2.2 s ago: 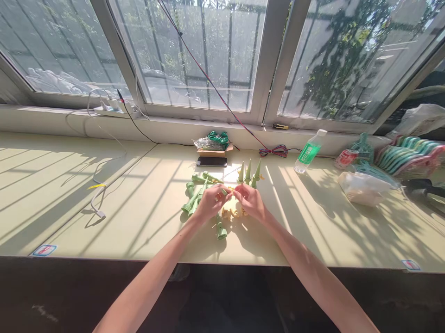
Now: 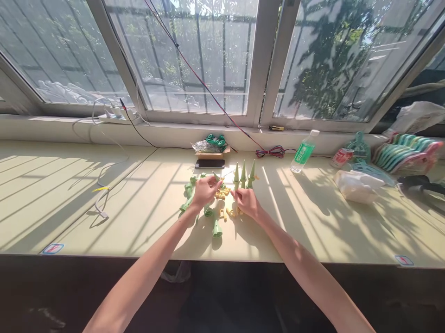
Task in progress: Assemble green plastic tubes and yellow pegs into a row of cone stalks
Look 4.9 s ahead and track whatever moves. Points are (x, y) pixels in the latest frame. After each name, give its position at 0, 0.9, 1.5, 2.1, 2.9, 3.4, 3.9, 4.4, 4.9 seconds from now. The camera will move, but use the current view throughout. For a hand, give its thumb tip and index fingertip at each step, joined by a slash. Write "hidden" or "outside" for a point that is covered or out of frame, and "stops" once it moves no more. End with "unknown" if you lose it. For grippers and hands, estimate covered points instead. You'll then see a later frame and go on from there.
green plastic cone: (218, 180) (229, 183) stops
green plastic cone: hidden hidden (212, 182) (212, 183) (213, 177) (218, 193) stops
left hand: (225, 182)/(222, 184) (231, 183)/(229, 186) (207, 179)/(212, 176) (206, 184)/(213, 182) (222, 182)/(219, 181) (222, 188)/(219, 193) (225, 193)/(217, 198) (224, 192)/(226, 191) (223, 191)/(220, 193)
right hand: (231, 191)/(241, 201) (227, 196)/(236, 205) (228, 196)/(236, 205) (228, 196)/(235, 205) (228, 203)/(230, 204) (230, 210)/(231, 212) (230, 205)/(232, 209) (229, 200)/(228, 204) (231, 191)/(228, 195)

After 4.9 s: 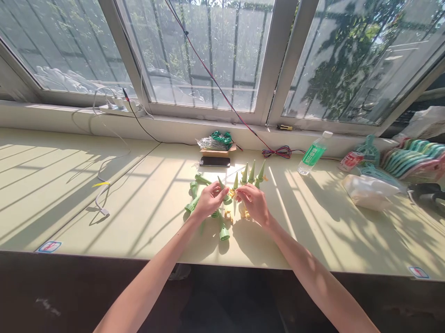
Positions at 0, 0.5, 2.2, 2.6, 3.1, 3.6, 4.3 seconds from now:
green plastic cone: (225, 191) (224, 192) (228, 192) (227, 192) (229, 194) (232, 192) (235, 191)
left hand: (230, 190)/(227, 192) (231, 189)/(226, 192) (237, 197)/(229, 199) (234, 194)/(229, 196) (234, 193)/(233, 197) (234, 192)/(229, 202) (237, 198)/(233, 197)
right hand: (238, 191)/(234, 195) (235, 193)/(233, 195) (238, 191)/(244, 205) (235, 193)/(240, 204) (238, 191)/(245, 203) (239, 189)/(241, 197) (242, 188)/(248, 201)

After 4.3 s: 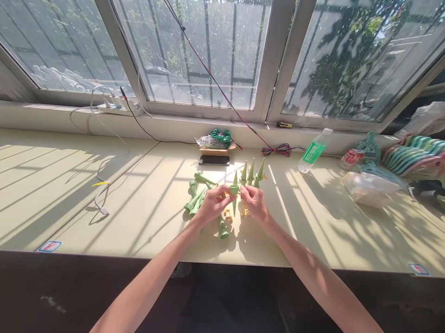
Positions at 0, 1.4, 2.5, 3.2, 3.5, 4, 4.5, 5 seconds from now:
left hand: (236, 196)/(233, 196) (235, 201)/(236, 196) (236, 198)/(233, 197) (230, 188)/(226, 205) (233, 192)/(229, 203) (237, 199)/(237, 196) (231, 190)/(229, 203) (237, 199)/(235, 196)
right hand: (241, 186)/(247, 200) (241, 187)/(248, 198) (239, 188)/(248, 201) (238, 190)/(239, 196) (239, 189)/(241, 199) (239, 188)/(248, 200) (239, 188)/(240, 197) (239, 188)/(246, 200)

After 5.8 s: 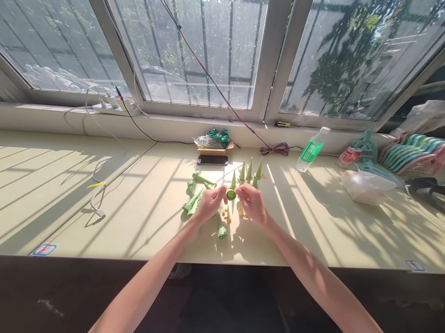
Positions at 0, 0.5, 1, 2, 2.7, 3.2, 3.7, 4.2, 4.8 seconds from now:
left hand: (226, 187)/(226, 205) (234, 196)/(233, 198) (235, 198)/(235, 194) (232, 197)/(236, 199) (231, 195)/(233, 196) (230, 199)/(229, 198) (230, 200)/(229, 199) (229, 189)/(225, 197) (226, 188)/(221, 199)
right hand: (237, 188)/(238, 198) (237, 189)/(239, 200) (237, 188)/(242, 200) (231, 198)/(239, 205) (232, 197)/(238, 204) (242, 185)/(242, 197) (240, 187)/(247, 197) (241, 204)/(246, 207) (241, 210)/(243, 214)

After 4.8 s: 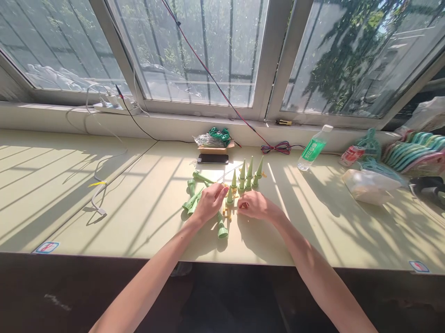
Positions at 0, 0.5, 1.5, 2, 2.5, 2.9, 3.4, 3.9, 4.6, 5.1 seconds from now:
green plastic cone: (230, 197) (230, 197) (230, 195) (230, 194) (225, 188) stops
left hand: (227, 187)/(222, 198) (226, 186)/(221, 198) (234, 197)/(231, 194) (230, 197)/(228, 199) (228, 189)/(228, 189) (230, 191)/(228, 193) stops
right hand: (242, 209)/(243, 213) (239, 197)/(239, 200) (242, 185)/(238, 186) (243, 185)/(240, 184) (241, 186)/(240, 188) (238, 190)/(237, 191) (236, 191)/(235, 194) (237, 189)/(240, 197) (237, 189)/(243, 203) (235, 191)/(239, 198)

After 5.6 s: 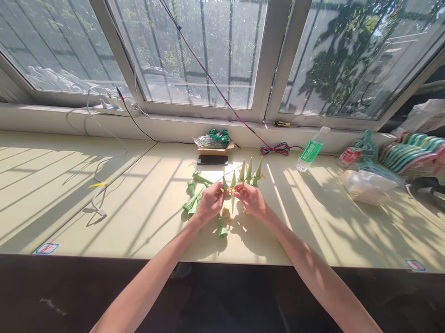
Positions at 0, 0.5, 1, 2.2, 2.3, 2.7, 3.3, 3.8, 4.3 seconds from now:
left hand: (228, 191)/(225, 195) (228, 195)/(226, 197) (227, 194)/(227, 194) (231, 197)/(231, 194) (232, 198)/(232, 194) (233, 196)/(231, 194) (232, 196)/(233, 194) stops
right hand: (233, 192)/(234, 192) (236, 190)/(242, 203) (235, 193)/(236, 195) (235, 193)/(237, 199) (235, 193)/(239, 201) (235, 191)/(238, 200) stops

